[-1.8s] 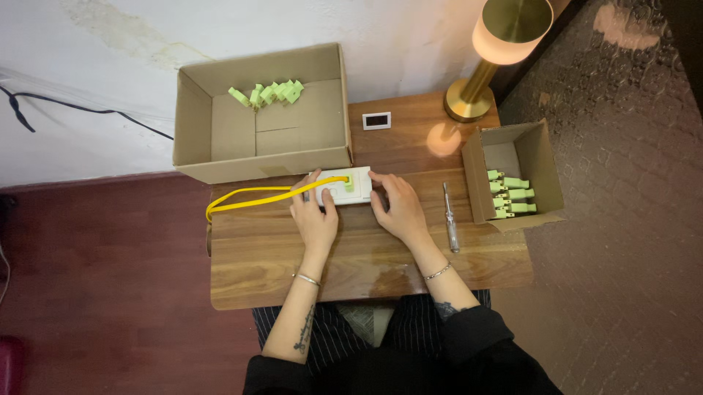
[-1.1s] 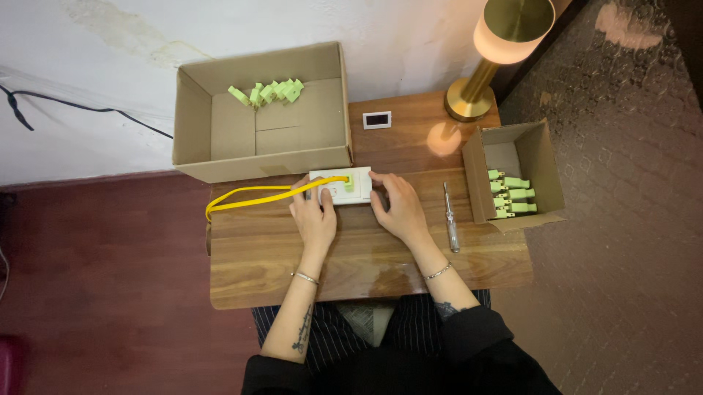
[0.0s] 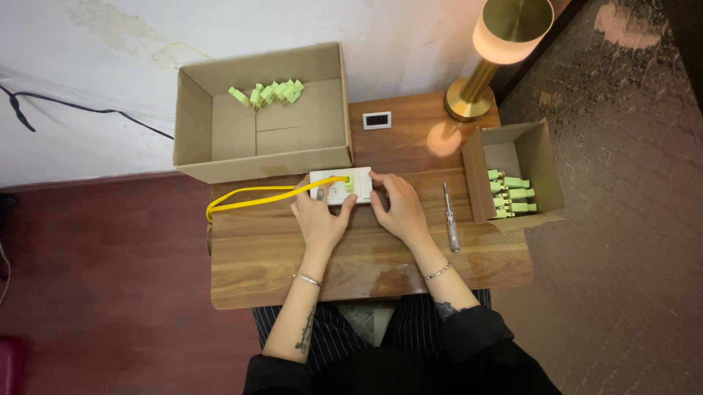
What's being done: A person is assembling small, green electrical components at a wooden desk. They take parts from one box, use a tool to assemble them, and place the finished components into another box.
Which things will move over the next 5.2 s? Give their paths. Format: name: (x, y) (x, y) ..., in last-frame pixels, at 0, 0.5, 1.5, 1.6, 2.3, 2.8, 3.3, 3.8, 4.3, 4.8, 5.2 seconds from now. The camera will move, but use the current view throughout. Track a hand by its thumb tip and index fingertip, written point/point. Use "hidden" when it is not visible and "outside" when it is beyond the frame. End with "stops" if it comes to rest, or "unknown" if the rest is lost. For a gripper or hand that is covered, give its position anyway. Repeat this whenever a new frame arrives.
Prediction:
green plug body: (349, 183) (349, 183) (349, 183) (349, 183) (349, 183) (348, 180) (348, 181) (345, 179) (366, 217) (406, 229) (407, 229)
yellow cable: (209, 211) (209, 211) (209, 211) (209, 211) (209, 211) (207, 211) (206, 211) (206, 213) (204, 225) stops
left hand: (358, 198)/(334, 182) (340, 191)/(334, 180) (338, 191)/(325, 170) (348, 195)/(327, 170) (361, 200)/(334, 171) (356, 204)/(334, 172) (356, 206)/(334, 172) (355, 205)/(334, 175) (358, 200)/(327, 171) (353, 239)/(327, 210) (360, 253)/(363, 246)
right hand: (373, 194)/(370, 179) (372, 194)/(370, 179) (372, 194)/(370, 179) (372, 194)/(370, 179) (362, 189)/(358, 171) (343, 188)/(343, 174) (341, 185)/(340, 175) (339, 184)/(339, 173) (360, 220)/(360, 207) (402, 237)/(401, 222) (400, 235)/(407, 220)

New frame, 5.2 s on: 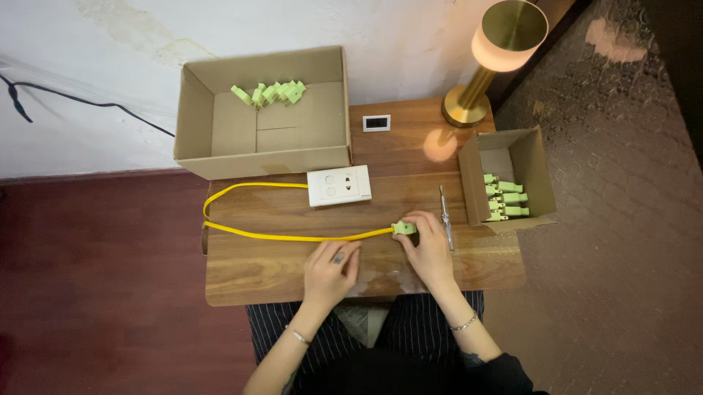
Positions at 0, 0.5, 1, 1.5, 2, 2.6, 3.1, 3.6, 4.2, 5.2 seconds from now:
clear-handled screwdriver: (446, 219) (446, 219) (445, 219) (437, 218) (434, 223) (421, 217) (421, 217) (417, 215) (408, 213) (414, 214)
left hand: (356, 251)/(361, 244) (400, 235)/(399, 219) stops
right hand: (396, 236)/(403, 220) (408, 238)/(399, 222) (444, 234)/(457, 229) (438, 232)/(448, 236) (430, 225)/(441, 217) (416, 218)/(423, 212) (416, 217)/(421, 210) (411, 218)/(415, 209) (401, 215)/(399, 203) (405, 214)/(410, 207)

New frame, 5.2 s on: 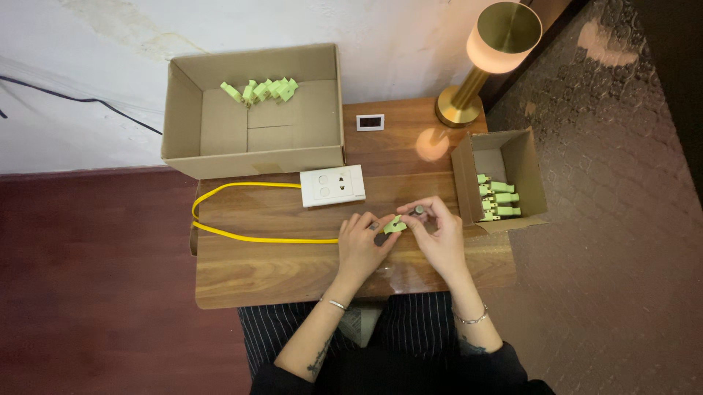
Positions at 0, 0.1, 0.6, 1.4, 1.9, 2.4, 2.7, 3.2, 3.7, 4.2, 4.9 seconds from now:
right hand: (401, 215)/(406, 207) (398, 216)/(404, 209) (403, 220)/(399, 204) (409, 218)/(402, 199) (406, 211)/(404, 201) (408, 211)/(413, 202) (409, 212)/(404, 204) (402, 223)/(408, 199) (420, 210)/(412, 190) (405, 217)/(415, 209) (414, 212)/(412, 201)

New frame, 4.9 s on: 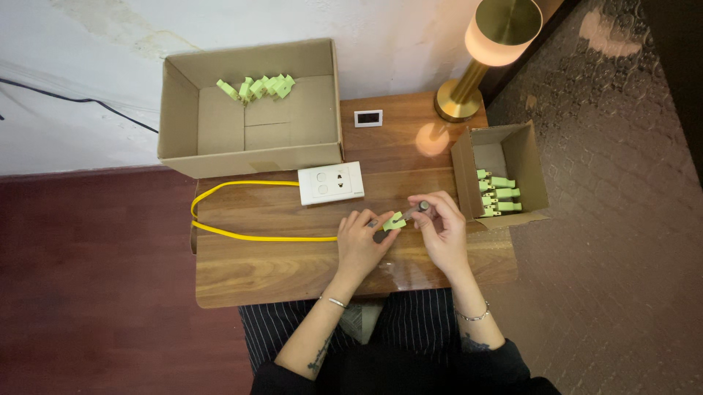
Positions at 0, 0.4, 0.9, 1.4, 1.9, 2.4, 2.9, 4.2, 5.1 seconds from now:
right hand: (413, 209)/(411, 198) (411, 209)/(407, 197) (405, 215)/(406, 190) (401, 215)/(403, 206) (398, 220)/(405, 193) (400, 215)/(396, 200) (408, 211)/(396, 202) (399, 215)/(405, 203) (419, 220)/(416, 209)

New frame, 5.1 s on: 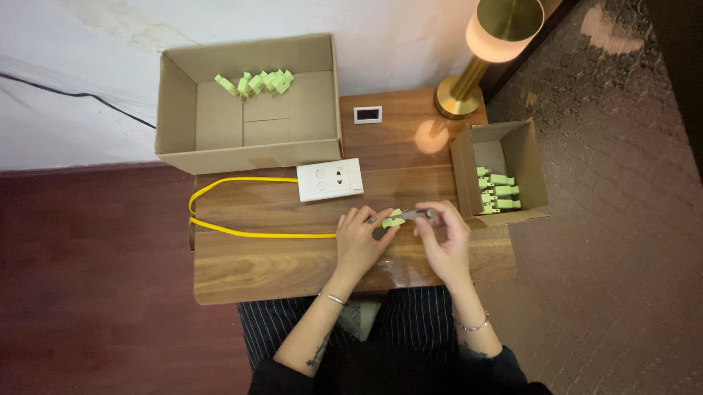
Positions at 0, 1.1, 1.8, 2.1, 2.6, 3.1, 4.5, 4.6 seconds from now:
green plug cover: (393, 218) (395, 218) (389, 223) (390, 222) (390, 226) (389, 225) (402, 200) (402, 200)
clear-handled screwdriver: (415, 215) (446, 210) stops
left hand: (396, 230)/(391, 213) (395, 231)/(391, 214) (390, 236)/(387, 220) (391, 234)/(389, 216) (387, 238)/(384, 219) (375, 230)/(372, 227) stops
right hand: (419, 217)/(416, 206) (452, 234)/(457, 234) (437, 242)/(435, 236) (410, 240)/(404, 228) (393, 233)/(391, 218) (391, 232)/(390, 216) (403, 210)/(408, 192) (406, 210)/(405, 192)

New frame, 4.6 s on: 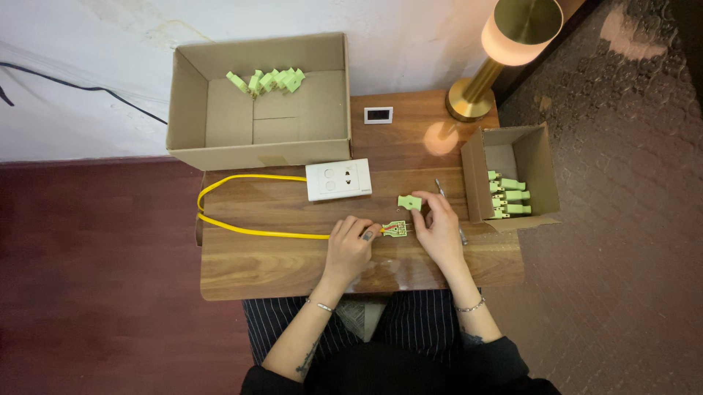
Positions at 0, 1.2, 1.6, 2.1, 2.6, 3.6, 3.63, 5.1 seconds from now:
right hand: (414, 212)/(413, 194) (412, 210)/(404, 199) (414, 213)/(407, 204) (417, 226)/(411, 225) (415, 225)/(413, 224) (416, 227)/(413, 220) (415, 229)/(412, 223) (403, 237)/(405, 224)

